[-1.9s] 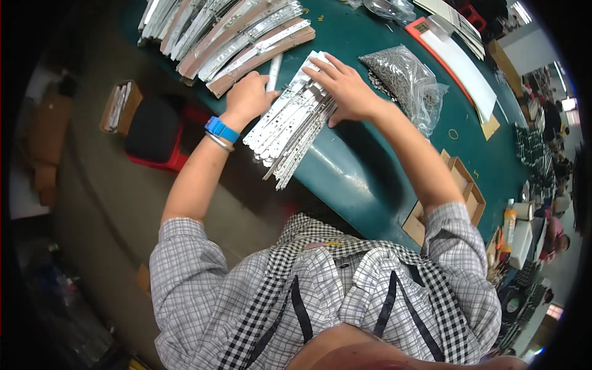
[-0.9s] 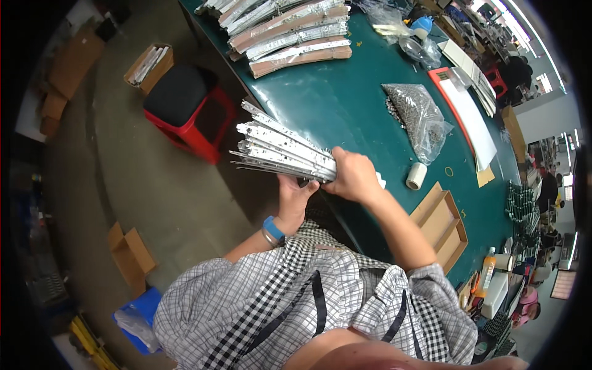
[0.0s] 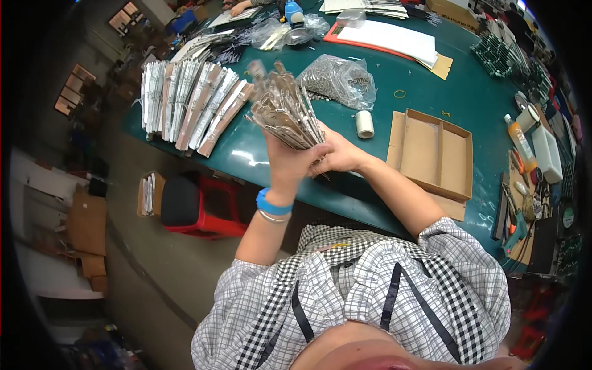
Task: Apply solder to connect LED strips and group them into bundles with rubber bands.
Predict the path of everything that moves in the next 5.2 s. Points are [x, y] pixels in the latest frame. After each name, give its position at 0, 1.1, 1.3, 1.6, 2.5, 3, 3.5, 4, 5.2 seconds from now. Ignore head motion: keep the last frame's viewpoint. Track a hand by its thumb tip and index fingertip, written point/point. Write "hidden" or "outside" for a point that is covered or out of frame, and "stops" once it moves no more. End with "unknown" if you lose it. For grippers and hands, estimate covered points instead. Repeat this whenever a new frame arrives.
bundle of white LED strips: [291, 118] [303, 128] [293, 124] [324, 109] [333, 90] [329, 100] [337, 102] [308, 117] [300, 93]
left hand: [328, 146]/[281, 110] [350, 156]/[269, 113] [344, 146]/[274, 117] [332, 158]/[267, 107] [347, 159]/[336, 138] [343, 183]/[351, 169] [351, 174]/[348, 160] [331, 176]/[329, 154] [332, 126]/[338, 130]
right hand: [309, 177]/[299, 119] [301, 165]/[301, 128] [298, 164]/[300, 125] [310, 151]/[311, 120] [310, 138]/[319, 113] [325, 157]/[307, 141] [317, 149]/[318, 126] [305, 168]/[309, 148] [333, 144]/[337, 101]

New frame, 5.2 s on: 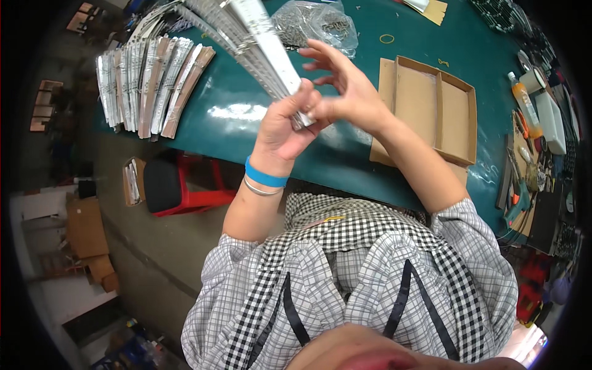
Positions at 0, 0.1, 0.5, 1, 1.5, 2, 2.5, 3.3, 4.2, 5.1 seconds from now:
bundle of white LED strips: [254, 51] [241, 52] [243, 58] [211, 68] [237, 52] [248, 52] [313, 45] [368, 88] [363, 48] [408, 138]
small roll of clear wrapping film: [345, 73] [345, 73] [345, 73] [345, 73] [343, 76] [339, 101] [334, 116] [338, 119] [313, 89] [341, 89]
left hand: [302, 87]/[311, 90] [286, 75]/[296, 80] [286, 82]/[300, 84] [276, 101]/[271, 98] [292, 114]/[282, 113] [320, 111]/[317, 100] [316, 119]/[311, 111] [307, 110]/[307, 84] [314, 100]/[310, 69] [321, 132]/[350, 106]
right hand: [306, 110]/[306, 53] [307, 133]/[310, 62] [301, 126]/[300, 91] [331, 104]/[328, 82] [337, 71]/[336, 57] [338, 108]/[338, 86] [341, 114]/[341, 112] [317, 84]/[323, 80] [309, 112]/[315, 63] [403, 97]/[349, 73]

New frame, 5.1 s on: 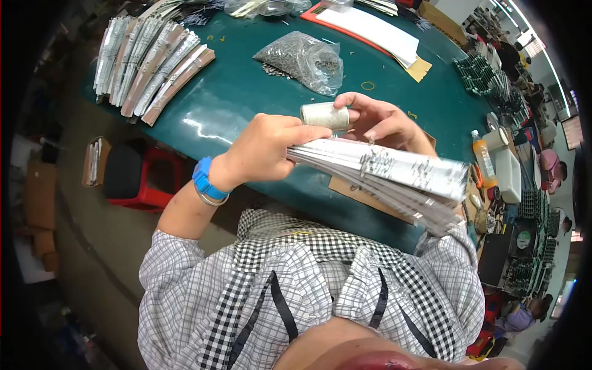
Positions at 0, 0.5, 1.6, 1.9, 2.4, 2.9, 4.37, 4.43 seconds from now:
bundle of white LED strips: [370, 168] [363, 128] [360, 81] [355, 85] [345, 102] [346, 111] [243, 124] [243, 124]
small roll of clear wrapping film: [325, 117] [348, 87] [343, 139] [337, 148] [336, 166] [335, 183] [295, 160] [296, 163]
left hand: [297, 151]/[328, 133] [316, 119]/[322, 109] [323, 157]/[320, 127] [320, 158]/[317, 131] [314, 186]/[313, 155] [326, 181]/[323, 149] [292, 176]/[291, 140] [300, 165]/[296, 143]
right hand: [374, 132]/[334, 105] [357, 95]/[355, 86] [324, 124]/[324, 116] [320, 147]/[337, 117] [318, 162]/[328, 143] [322, 178]/[320, 168] [293, 147]/[300, 141] [292, 145]/[297, 141]

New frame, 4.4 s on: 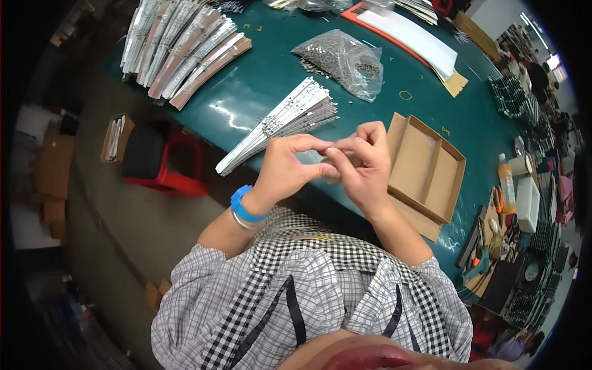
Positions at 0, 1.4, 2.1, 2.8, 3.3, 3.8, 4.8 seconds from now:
bundle of white LED strips: [278, 123] [278, 123] [297, 116] [292, 105] [341, 82] [355, 151] [328, 150]
small roll of clear wrapping film: [331, 169] [322, 146] [319, 141] [316, 133] [337, 129] [353, 116] [351, 117]
left hand: [333, 171]/[332, 149] [282, 77]/[275, 83] [295, 104]/[291, 81] [291, 123]/[282, 79] [317, 107]/[318, 57] [335, 155]/[377, 145] [324, 150]/[330, 120]
right hand: [328, 151]/[335, 147] [318, 133]/[320, 131] [316, 130]/[317, 130] [310, 126]/[319, 121] [343, 119]/[339, 114] [372, 86]/[352, 99] [353, 115]/[352, 101]

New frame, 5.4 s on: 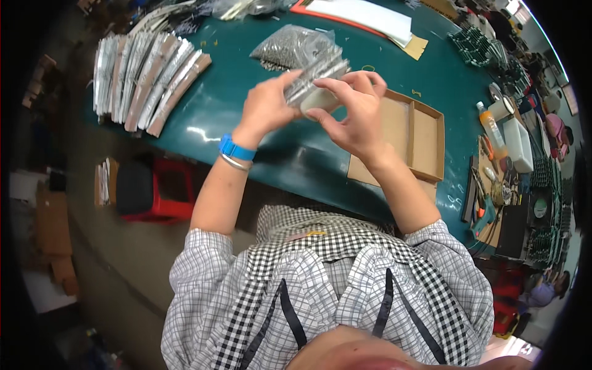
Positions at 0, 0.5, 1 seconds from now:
bundle of white LED strips: [307, 83] [315, 71] [337, 108]
small roll of clear wrapping film: [320, 102] [357, 99] hidden
left hand: [306, 108]/[301, 72] [311, 102]/[305, 61] [333, 116]/[351, 77]
right hand: [316, 109]/[323, 84] [351, 99]/[371, 88] [407, 77]/[389, 75]

